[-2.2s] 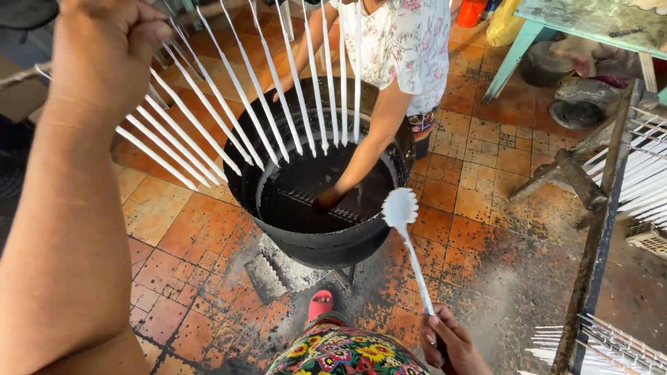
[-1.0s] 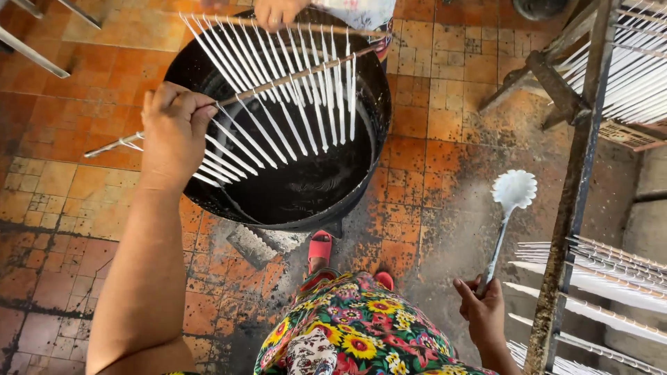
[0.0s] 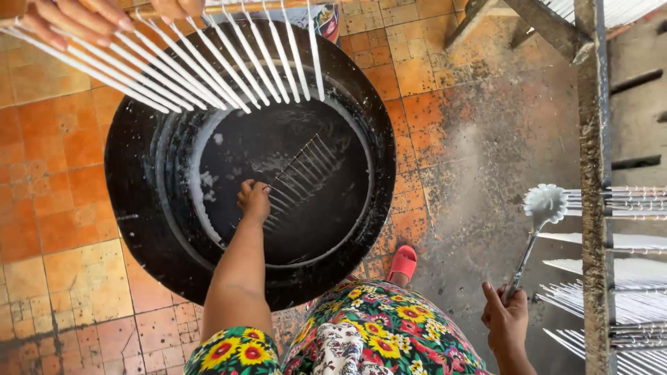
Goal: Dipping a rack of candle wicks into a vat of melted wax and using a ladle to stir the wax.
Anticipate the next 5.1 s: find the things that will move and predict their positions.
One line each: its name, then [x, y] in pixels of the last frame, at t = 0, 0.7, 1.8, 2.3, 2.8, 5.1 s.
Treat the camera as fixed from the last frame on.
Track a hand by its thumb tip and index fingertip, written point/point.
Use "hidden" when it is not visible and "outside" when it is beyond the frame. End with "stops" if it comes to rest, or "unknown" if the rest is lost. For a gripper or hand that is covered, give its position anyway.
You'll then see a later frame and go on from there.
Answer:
wooden rod with hanging white candles: [295, 182] [278, 183] [238, 281] [211, 305] [210, 317] outside
wax-coated metal ladle: [533, 237] [528, 212] [608, 22] outside outside outside
left hand: [267, 186]/[270, 189] [250, 195]/[253, 197] [76, 296]/[88, 273] [57, 314]/[76, 294] outside unknown
right hand: [489, 285]/[502, 297] [495, 257]/[496, 264] [492, 97]/[443, 92] [484, 71]/[436, 84] [493, 43]/[449, 66] [570, 20]/[521, 55]

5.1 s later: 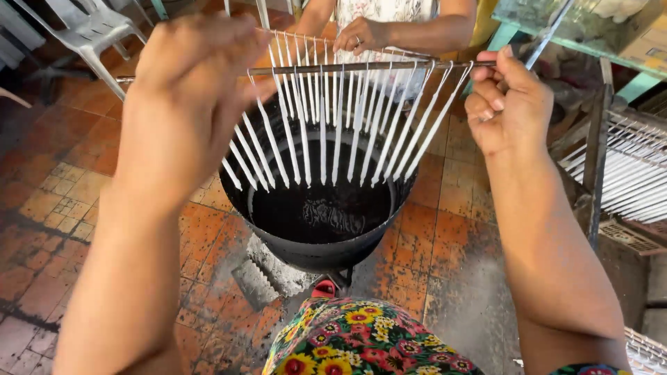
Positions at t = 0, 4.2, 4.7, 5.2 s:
wooden rod with hanging white candles: [318, 117] hidden hidden [232, 104]
wax-coated metal ladle: [549, 33] [314, 184] [351, 226] [352, 231]
right hand: [502, 55]/[483, 63] [347, 210]/[341, 193] [392, 280]/[383, 262] [388, 283]/[384, 263]

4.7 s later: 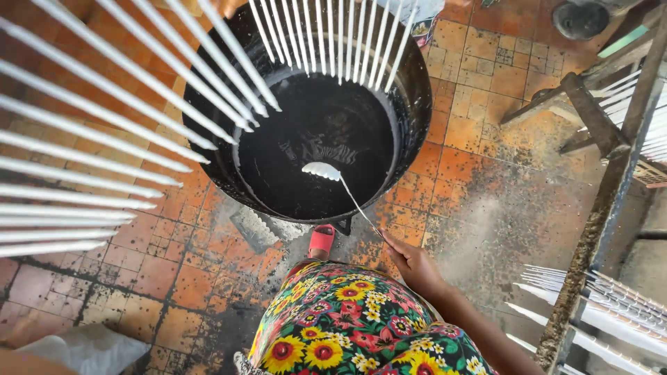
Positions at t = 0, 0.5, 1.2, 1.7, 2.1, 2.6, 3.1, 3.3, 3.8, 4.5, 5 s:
wooden rod with hanging white candles: hidden [160, 66] [241, 54] [287, 101] [303, 129] [317, 154] [321, 150] [318, 147] [314, 131] [295, 77] [305, 84]
wax-coated metal ladle: [346, 190] [348, 192] [427, 200] [476, 206] [479, 202] [462, 189] [448, 188] [449, 187] [475, 160] [627, 8] outside
right hand: [390, 250]/[382, 229] [386, 247]/[382, 226] [440, 279]/[421, 271] [450, 281]/[444, 289] [456, 282]/[445, 286] [439, 273]/[431, 272] [414, 248]/[408, 260] [415, 245]/[406, 253] [437, 226]/[427, 215] [521, 75]/[510, 70] outside

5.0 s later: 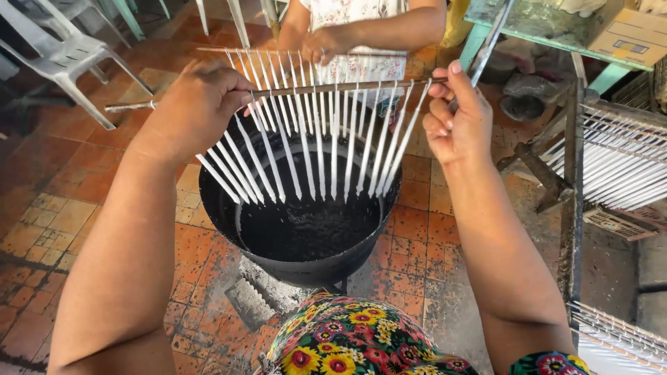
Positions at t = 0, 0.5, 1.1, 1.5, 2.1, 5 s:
wooden rod with hanging white candles: [300, 133] [283, 114] [277, 126] [278, 120] [290, 148] [120, 176]
wax-coated metal ladle: [490, 42] [517, 8] [504, 15] [500, 20] [479, 79] [304, 182]
left hand: [243, 92]/[248, 97] [217, 48]/[219, 25] [211, 62]/[209, 56] [188, 71]/[192, 65] [234, 114]/[235, 105] [109, 145]/[122, 137]
right hand: [454, 68]/[439, 75] [481, 31]/[462, 45] [472, 32]/[456, 45] [472, 32]/[456, 44] [465, 89]/[438, 91] [324, 188]/[324, 189]

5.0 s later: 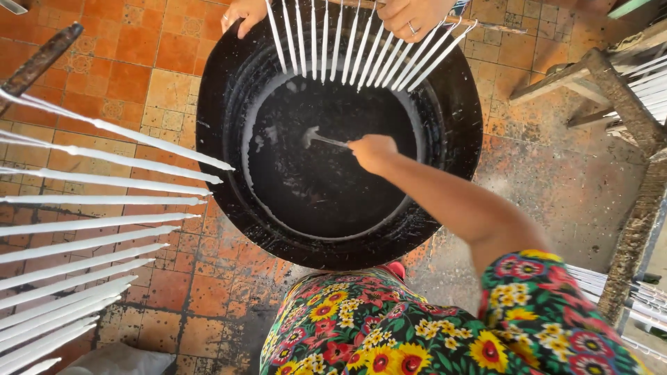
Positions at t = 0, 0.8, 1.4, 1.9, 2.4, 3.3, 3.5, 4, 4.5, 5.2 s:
wooden rod with hanging white candles: [89, 219] [91, 217] [204, 223] [387, 234] [429, 208] [386, 193] [371, 187] [355, 184] [346, 165] [343, 154]
wax-coated metal ladle: [328, 141] [297, 175] [370, 221] [389, 236] [404, 248] [532, 265] [540, 264] [524, 257] [494, 251] [514, 247]
left hand: [48, 175]/[62, 152] [72, 223]/[85, 195] unknown
right hand: [356, 151]/[354, 149] [326, 183]/[324, 184] [428, 275]/[412, 256] [435, 289]/[425, 267] [460, 296]/[435, 294] [524, 337]/[508, 313] [527, 339]/[513, 320] [505, 336]/[498, 322] [468, 322]/[466, 310] [478, 322]/[477, 308]

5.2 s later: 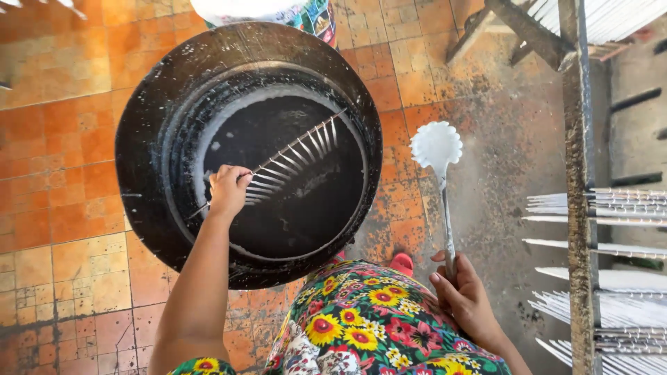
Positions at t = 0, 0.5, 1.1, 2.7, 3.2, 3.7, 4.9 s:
wooden rod with hanging white candles: [281, 167] [230, 156] [179, 168] [157, 138] [257, 178] [295, 189] [304, 182]
wax-coated metal ladle: [443, 191] [458, 173] [438, 184] [436, 173] [438, 185] [433, 201] [430, 193]
left hand: [248, 176]/[250, 176] [161, 153]/[164, 151] [39, 161]/[37, 159] outside [198, 189]/[197, 186] [262, 212]/[264, 210] [277, 191]/[279, 192]
right hand: [434, 274]/[432, 261] [456, 258]/[451, 248] [444, 262]/[438, 253] [443, 253]/[439, 250] [446, 266]/[448, 265] [446, 283]/[449, 277] [409, 262]/[417, 259]

